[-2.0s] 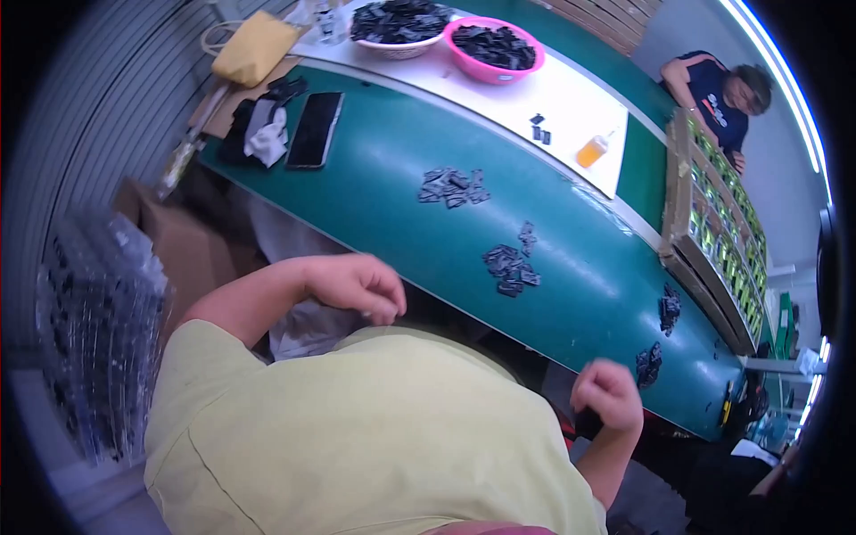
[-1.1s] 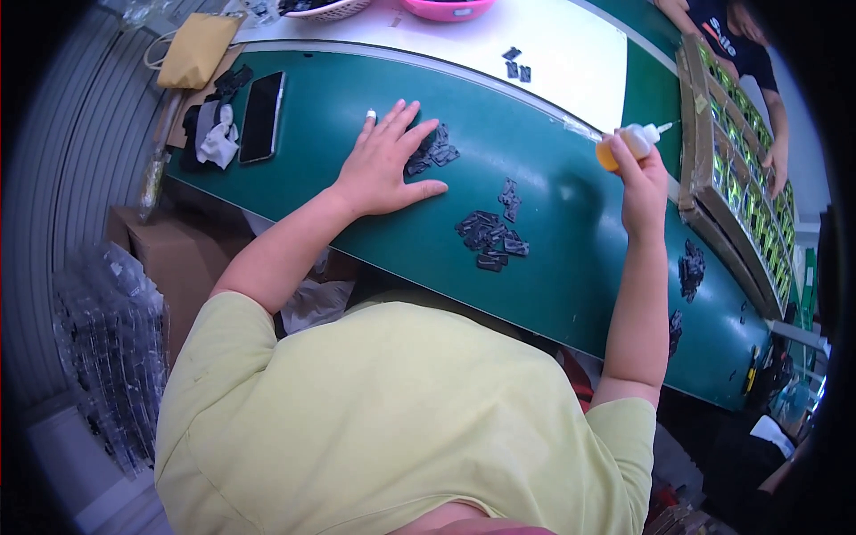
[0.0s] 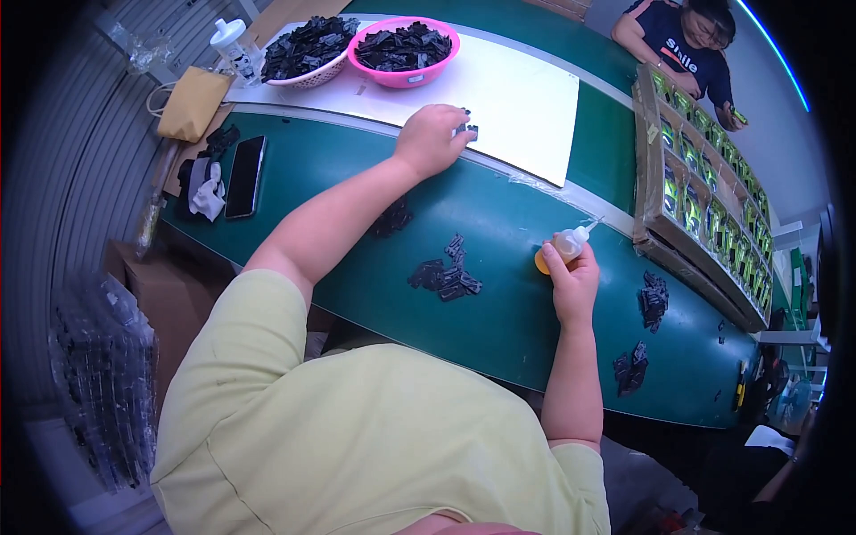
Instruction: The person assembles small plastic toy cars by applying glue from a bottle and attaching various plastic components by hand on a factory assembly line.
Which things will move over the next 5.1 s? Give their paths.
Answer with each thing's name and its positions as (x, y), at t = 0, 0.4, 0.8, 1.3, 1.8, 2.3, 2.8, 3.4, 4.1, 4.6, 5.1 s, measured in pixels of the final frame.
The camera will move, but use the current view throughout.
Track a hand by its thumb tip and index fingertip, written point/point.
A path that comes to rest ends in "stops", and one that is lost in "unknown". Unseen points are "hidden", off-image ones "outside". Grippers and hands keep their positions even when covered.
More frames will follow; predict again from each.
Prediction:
glue bottle with amber liquid: (563, 247) (559, 247) (559, 250) (599, 245) (574, 247) (581, 243) (575, 245) (576, 247) (576, 244) (565, 241) (568, 236)
handful of black plastic parts: hidden hidden hidden hidden hidden hidden hidden (424, 44) (396, 20) (369, 10) (365, 11)
left hand: (471, 134)/(465, 123) (465, 112)/(464, 107) (482, 134)/(459, 112) (487, 135)/(469, 108) (492, 285)/(504, 243) (439, 41)/(411, 19) (424, 67)/(414, 36) (428, 65)/(421, 38) (405, 25)/(400, 14) (379, 10)/(373, 4) (378, 11)/(370, 5)
right hand: (547, 246)/(554, 238) (542, 247)/(551, 239) (539, 249)/(551, 242) (597, 236)/(595, 221) (577, 236)/(574, 228) (586, 234)/(580, 231) (574, 239)/(574, 233) (573, 240)/(574, 235) (573, 239)/(574, 234) (555, 231)/(563, 224) (553, 230)/(554, 230)

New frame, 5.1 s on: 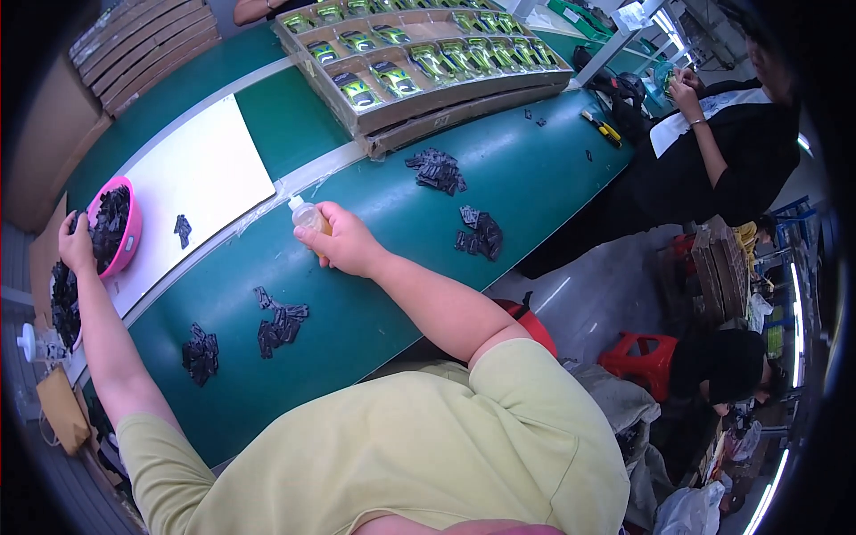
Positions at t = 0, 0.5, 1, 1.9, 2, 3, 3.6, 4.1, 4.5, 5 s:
glue bottle with amber liquid: (310, 221) (310, 223) (389, 189) (537, 223) (541, 221) (396, 260) (393, 256) (395, 261) (381, 267) (375, 263)
handful of black plastic parts: (75, 222) (77, 227) (66, 223) (61, 233) (64, 230) (286, 292) (294, 299) hidden hidden hidden
left hand: (81, 213)/(74, 213) (82, 218)/(76, 218) (73, 214)/(67, 215) (69, 215)/(63, 214) (69, 218)/(63, 216) (297, 306)/(294, 293) (322, 327)/(280, 273) (208, 276)/(189, 258) (60, 285)/(41, 302) (74, 286)/(55, 288)
right hand: (295, 232)/(304, 225) (297, 236)/(304, 226) (366, 214)/(371, 192) (525, 222)/(526, 216) (526, 220)/(527, 213) (381, 269)/(379, 258) (378, 270)/(377, 257) (375, 280)/(374, 267) (361, 290)/(368, 272) (357, 289)/(364, 273)

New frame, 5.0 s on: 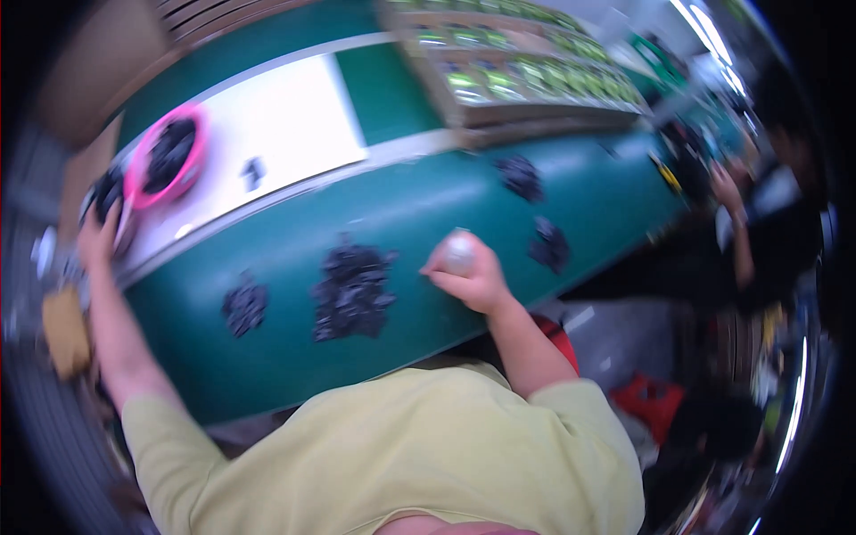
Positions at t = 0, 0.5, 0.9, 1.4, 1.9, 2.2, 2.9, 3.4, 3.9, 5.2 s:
glue bottle with amber liquid: (457, 254) (481, 254) (483, 254) (484, 253) (481, 253) (481, 252) (480, 250) (475, 231) (460, 204) (421, 222)
pale pink basket of black parts: (107, 207) (107, 207) (107, 207) (107, 207) (107, 207) (107, 207) (107, 207) (107, 207) (107, 207) (157, 282)
handful of black plastic parts: hidden hidden hidden hidden (113, 190) (105, 186) (134, 203) (249, 277) (244, 295) hidden
left hand: (117, 199)/(95, 197) (127, 192)/(103, 193) (131, 192)/(109, 185) (127, 194)/(109, 184) (123, 198)/(112, 184) (110, 193)/(99, 179) (142, 201)/(131, 187) (255, 296)/(251, 267) (218, 273)/(204, 260) (150, 335)/(147, 336)
right hand: (434, 275)/(443, 261) (459, 268)/(466, 250) (460, 266)/(468, 250) (461, 265)/(467, 251) (459, 265)/(465, 248) (460, 265)/(464, 247) (459, 259)/(463, 246) (452, 236)/(460, 222) (449, 211)/(459, 189) (145, 243)/(159, 199)

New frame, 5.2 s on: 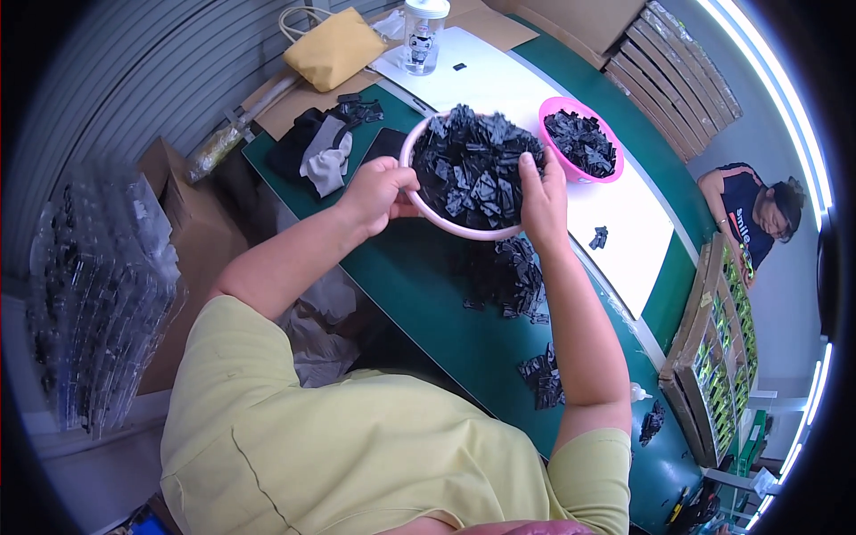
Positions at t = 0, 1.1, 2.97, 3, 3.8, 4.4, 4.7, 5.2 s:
pale pink basket of black parts: (472, 173) (581, 111) (558, 164) (553, 161) (491, 102) (489, 102) (484, 97) (475, 87)
small black plastic piece: (459, 66) (459, 66) (484, 66) (484, 66) hidden hidden hidden hidden
left hand: (414, 180)/(409, 175) (442, 67)/(428, 71) (469, 64)/(466, 61) (474, 62)/(470, 58) (489, 88)/(495, 81) (518, 79)/(518, 79) (511, 73)/(513, 75) (483, 122)/(515, 96)
right hand: (523, 157)/(546, 146) (633, 153)/(621, 159) (627, 200)/(613, 203) (622, 196)/(609, 200) (521, 124)/(505, 129) (517, 120)/(502, 122) (515, 119)/(504, 122) (556, 174)/(547, 174)

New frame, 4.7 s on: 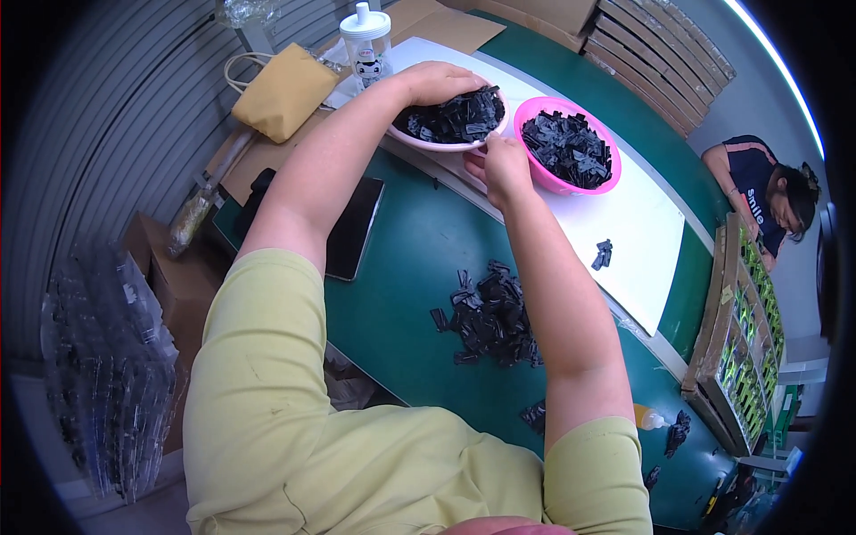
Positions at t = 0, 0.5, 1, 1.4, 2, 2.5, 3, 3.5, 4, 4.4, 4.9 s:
glue bottle with amber liquid: (647, 419) (647, 419) (647, 419) (647, 419) (662, 394) (674, 390) (681, 396) (673, 396) (665, 398) stops
bright pink basket of black parts: (567, 147) (567, 147) (563, 183) (535, 171) (574, 204) stops
small black plastic car part: hidden hidden hidden hidden hidden hidden (611, 349) (609, 364) stops
left hand: (475, 80)/(479, 80) (453, 143)/(483, 107) (549, 175)/(549, 160) (517, 148)/(514, 144) (550, 434)/(594, 384) (600, 366)/(606, 350) (606, 360)/(609, 345) (609, 369)/(611, 357) stops
right hand: (489, 132)/(478, 137) (543, 191)/(535, 190) unknown

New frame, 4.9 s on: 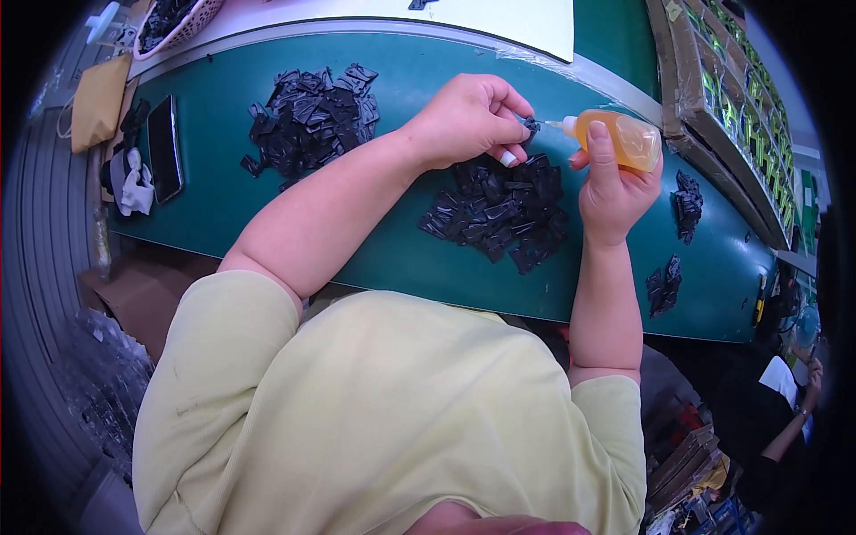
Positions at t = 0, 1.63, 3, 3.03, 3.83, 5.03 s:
glue bottle with amber liquid: (615, 138) (610, 138) (604, 144) (602, 144) (653, 145) (642, 124)
small black plastic car part: (530, 127) (530, 130) (526, 130) (526, 130) (549, 27) (543, 28)
left hand: (528, 131)/(528, 118) (528, 132)/(529, 119) (527, 129)/(525, 117) (527, 129)/(525, 116) (533, 22)/(511, 23) (519, 134)/(502, 120)
right hand: (595, 129)/(616, 120) (589, 129)/(610, 117) (589, 135)/(602, 124) (587, 134)/(601, 123) (656, 133)/(650, 126) (661, 136)/(643, 109)

